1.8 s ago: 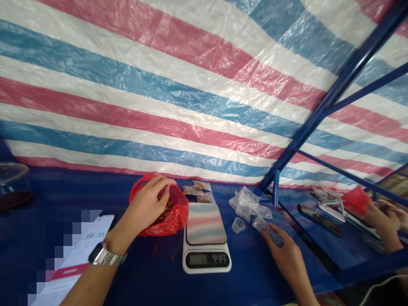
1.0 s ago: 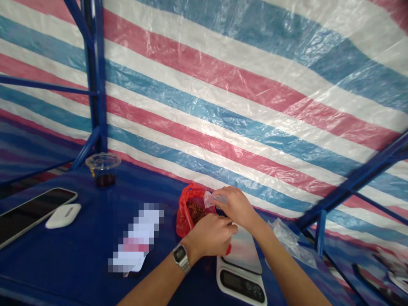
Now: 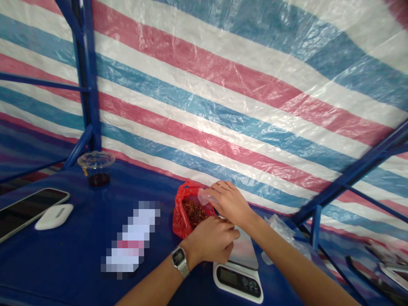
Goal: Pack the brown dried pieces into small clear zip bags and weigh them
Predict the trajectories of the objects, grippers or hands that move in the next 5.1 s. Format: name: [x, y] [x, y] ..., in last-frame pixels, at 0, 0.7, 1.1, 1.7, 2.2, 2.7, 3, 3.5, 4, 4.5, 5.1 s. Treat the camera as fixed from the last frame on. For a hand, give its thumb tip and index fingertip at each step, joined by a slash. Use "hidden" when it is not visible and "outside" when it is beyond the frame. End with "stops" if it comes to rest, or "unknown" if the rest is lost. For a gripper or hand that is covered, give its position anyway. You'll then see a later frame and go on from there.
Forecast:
larger empty clear plastic bag: [206, 196] [306, 258] [309, 267] stops
small clear zip bag: [231, 201] [231, 201] [231, 201] [231, 201] [232, 201] [232, 201] [225, 209] [221, 199] [241, 201] [238, 204] [227, 200]
left hand: [230, 242]/[231, 243] [224, 216]/[230, 221] [225, 216]/[232, 218] [232, 231]/[244, 236] [237, 248]/[240, 256] [229, 220]/[237, 229] [232, 214]/[229, 195] [220, 203]/[222, 194] [240, 201]/[236, 208] [231, 204]/[230, 210] [210, 191]/[214, 190]
right hand: [211, 198]/[204, 193] [303, 265]/[304, 261] [270, 218]/[266, 217] [255, 206]/[253, 210] [213, 195]/[206, 197] [232, 203]/[227, 198] [232, 213]/[221, 203] [233, 201]/[230, 192] [236, 205]/[238, 193] [237, 202]/[239, 195] [231, 203]/[231, 197]

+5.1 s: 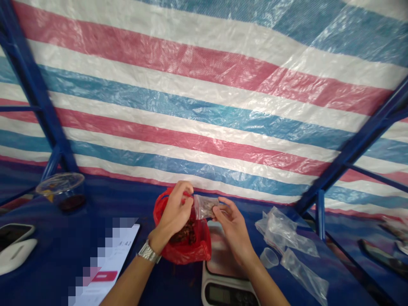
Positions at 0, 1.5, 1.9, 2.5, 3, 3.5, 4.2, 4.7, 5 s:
small clear zip bag: [206, 207] [202, 198] [252, 210] stops
small clear zip bag: [210, 205] [210, 205] [210, 205] [209, 205] [211, 198] [201, 205] [198, 204] [196, 194] [194, 192]
left hand: [189, 198]/[193, 197] [199, 209]/[199, 191] [191, 195]/[192, 187] [190, 192]/[191, 193] [207, 202]/[206, 201] [201, 194]/[197, 205] [196, 198]/[194, 205] [185, 189]/[184, 196] [193, 207]/[194, 183]
right hand: [214, 208]/[217, 199] [214, 195]/[210, 198] [267, 205]/[259, 205] [223, 215]/[215, 208] [208, 199]/[212, 200] [199, 203]/[199, 205] [200, 199]/[203, 201] [198, 191]/[197, 189] [195, 194]/[197, 184]

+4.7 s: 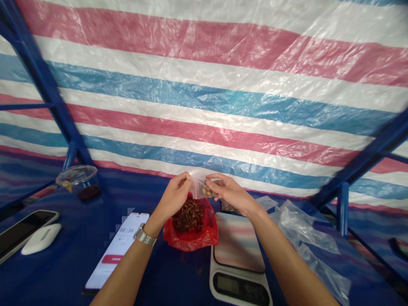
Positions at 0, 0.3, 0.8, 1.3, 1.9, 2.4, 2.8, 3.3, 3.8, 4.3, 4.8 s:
small clear zip bag: [203, 187] [200, 185] [199, 190] [199, 190] [206, 192] [251, 199] hidden hidden hidden hidden [257, 196]
small clear zip bag: [229, 207] [229, 207] [229, 207] [229, 207] [229, 207] [229, 207] [229, 207] [232, 190] [212, 184] [216, 194] [216, 191]
left hand: [191, 181]/[190, 189] [200, 200]/[201, 176] [203, 204]/[204, 188] [203, 203]/[208, 188] [207, 204]/[209, 181] [202, 188]/[203, 174] [200, 186]/[203, 179] [206, 190]/[207, 179] [205, 185]/[204, 178] [219, 190]/[214, 202] [213, 190]/[208, 200]
right hand: [205, 183]/[204, 182] [202, 187]/[204, 176] [203, 186]/[203, 172] [204, 186]/[200, 176] [214, 184]/[209, 177] [266, 191]/[256, 184] [246, 206]/[230, 200] [228, 194]/[219, 187] [219, 187]/[215, 172] [212, 197]/[208, 176] [210, 194]/[207, 183]

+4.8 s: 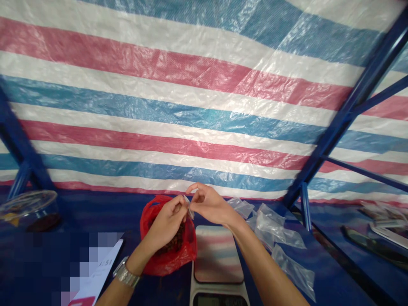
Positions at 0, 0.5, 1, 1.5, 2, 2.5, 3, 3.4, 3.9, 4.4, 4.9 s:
small clear zip bag: [188, 207] [180, 197] [185, 203] [181, 203] [181, 206] [181, 206] [179, 204] [179, 205] [181, 206] [195, 197] [220, 209]
left hand: [190, 203]/[186, 215] [175, 195]/[176, 201] [187, 219]/[187, 194] [184, 214]/[186, 208] [184, 215]/[186, 209] [184, 216]/[187, 196] [183, 213]/[187, 196] [182, 213]/[186, 195] [183, 216]/[187, 195] [185, 210]/[186, 191] [179, 204]/[182, 192]
right hand: [188, 208]/[185, 197] [187, 193]/[187, 190] [183, 200]/[185, 191] [184, 207]/[181, 188] [186, 202]/[179, 189] [187, 201]/[177, 190] [186, 202]/[177, 189] [186, 201]/[180, 189] [190, 200]/[182, 189] [207, 198]/[199, 187] [232, 201]/[223, 193]

